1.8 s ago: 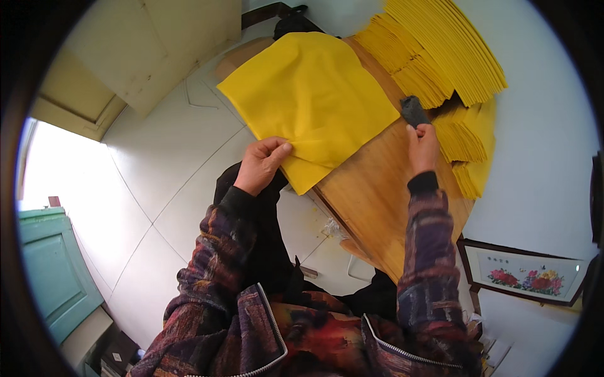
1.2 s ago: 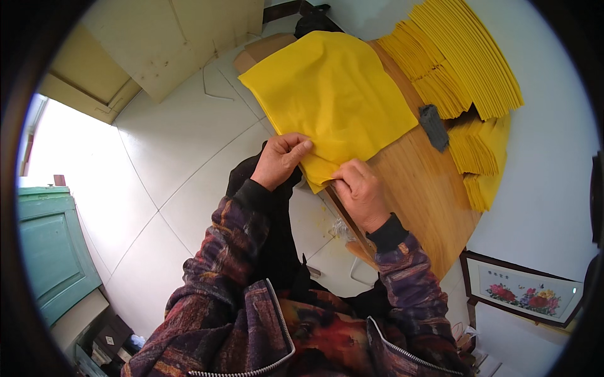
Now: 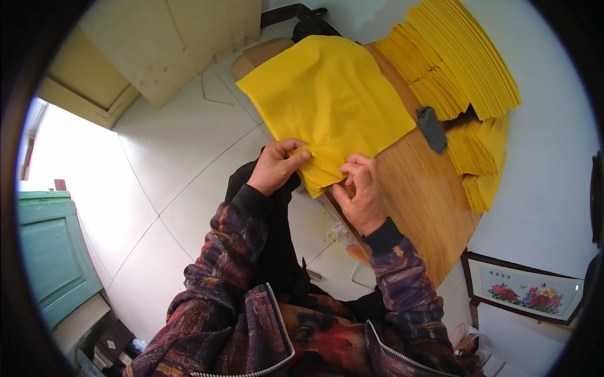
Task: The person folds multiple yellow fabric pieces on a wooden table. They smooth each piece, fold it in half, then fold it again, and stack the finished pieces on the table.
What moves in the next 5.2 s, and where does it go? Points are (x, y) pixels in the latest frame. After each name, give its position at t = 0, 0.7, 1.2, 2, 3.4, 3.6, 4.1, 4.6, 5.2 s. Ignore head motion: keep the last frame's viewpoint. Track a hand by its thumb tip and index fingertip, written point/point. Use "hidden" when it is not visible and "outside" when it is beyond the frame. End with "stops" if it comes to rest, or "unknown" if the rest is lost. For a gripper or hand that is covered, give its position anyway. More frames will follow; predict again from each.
right hand: (336, 185)/(343, 168) (334, 173)/(342, 160) (334, 168)/(341, 166) (337, 155)/(343, 153) (339, 178)/(340, 177) (341, 177)/(340, 176) (419, 143)/(422, 146) (428, 137)/(431, 139) (355, 188)/(358, 175)

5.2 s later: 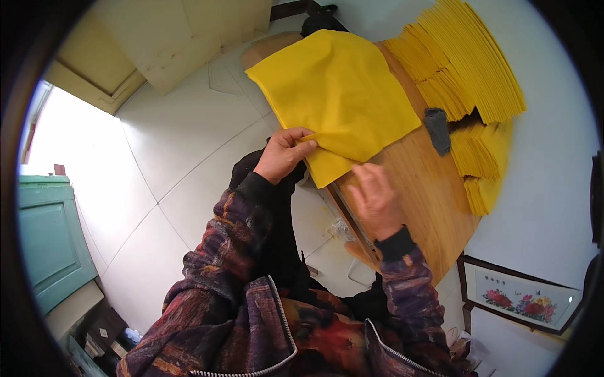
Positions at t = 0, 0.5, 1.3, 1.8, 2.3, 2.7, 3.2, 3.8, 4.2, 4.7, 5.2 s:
left hand: (315, 144)/(321, 142) (315, 144)/(322, 144) (315, 142)/(320, 146) (312, 138)/(315, 145) (316, 143)/(320, 144) (316, 143)/(320, 145) (314, 141)/(318, 146) (307, 148)/(320, 145) (303, 160)/(320, 144) (308, 160)/(321, 144) (312, 154)/(320, 144)
right hand: (359, 182)/(363, 168) (349, 173)/(347, 168) (349, 164)/(352, 167) (353, 154)/(359, 159) (349, 173)/(352, 170) (344, 176)/(344, 170) (342, 172)/(350, 169) (342, 167)/(349, 166) (342, 167)/(349, 166) (342, 166)/(350, 166) (348, 151)/(354, 153)

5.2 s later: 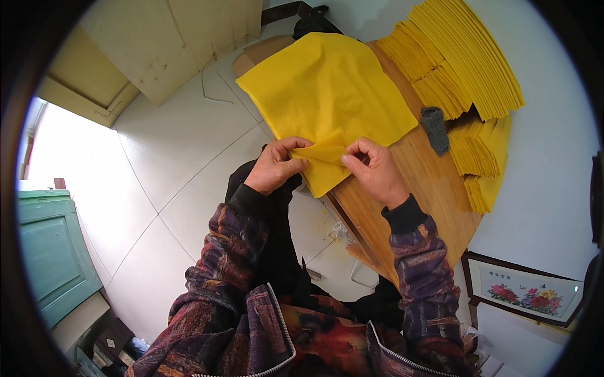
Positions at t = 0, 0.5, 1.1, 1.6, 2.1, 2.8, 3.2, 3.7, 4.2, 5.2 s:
right hand: (343, 157)/(349, 159) (339, 189)/(339, 180) (339, 184)/(338, 177) (338, 175)/(343, 177) (348, 144)/(353, 149) (339, 181)/(339, 177) (345, 177)/(349, 174) (426, 139)/(433, 135) (422, 136)/(424, 139) (338, 180)/(343, 176)

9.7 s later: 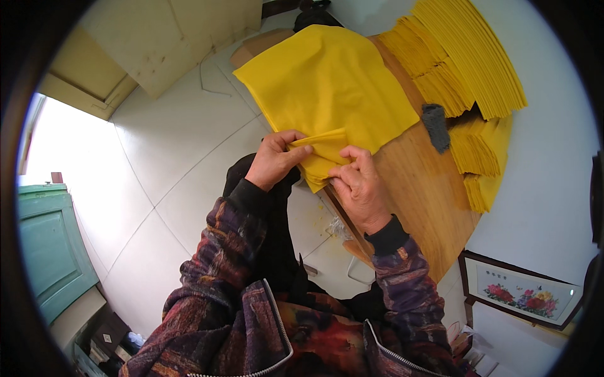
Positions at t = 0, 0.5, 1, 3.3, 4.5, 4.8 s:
right hand: (335, 181)/(336, 174) (336, 178)/(341, 174) (335, 177)/(343, 174) (332, 167)/(339, 161) (326, 179)/(329, 177) (330, 178)/(331, 176)

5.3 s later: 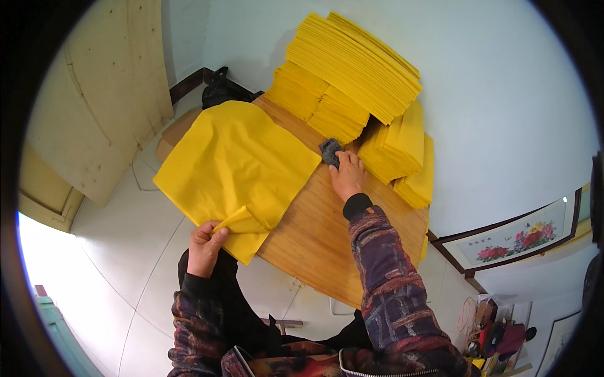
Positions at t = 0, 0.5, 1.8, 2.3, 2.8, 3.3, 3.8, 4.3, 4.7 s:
yellow fabric sheets: (235, 172) (236, 171) (235, 173) (230, 178) (223, 183) stops
dark gray cloth: (331, 153) (331, 154) (332, 153) (328, 160) (324, 170) stops
right hand: (332, 168)/(339, 155) (334, 169)/(340, 154) (340, 170)/(340, 155) (321, 188)/(324, 176) (258, 258)/(250, 248) (260, 251)/(255, 248) (257, 243)/(261, 243) (255, 222)/(259, 224) (261, 254)/(257, 249)

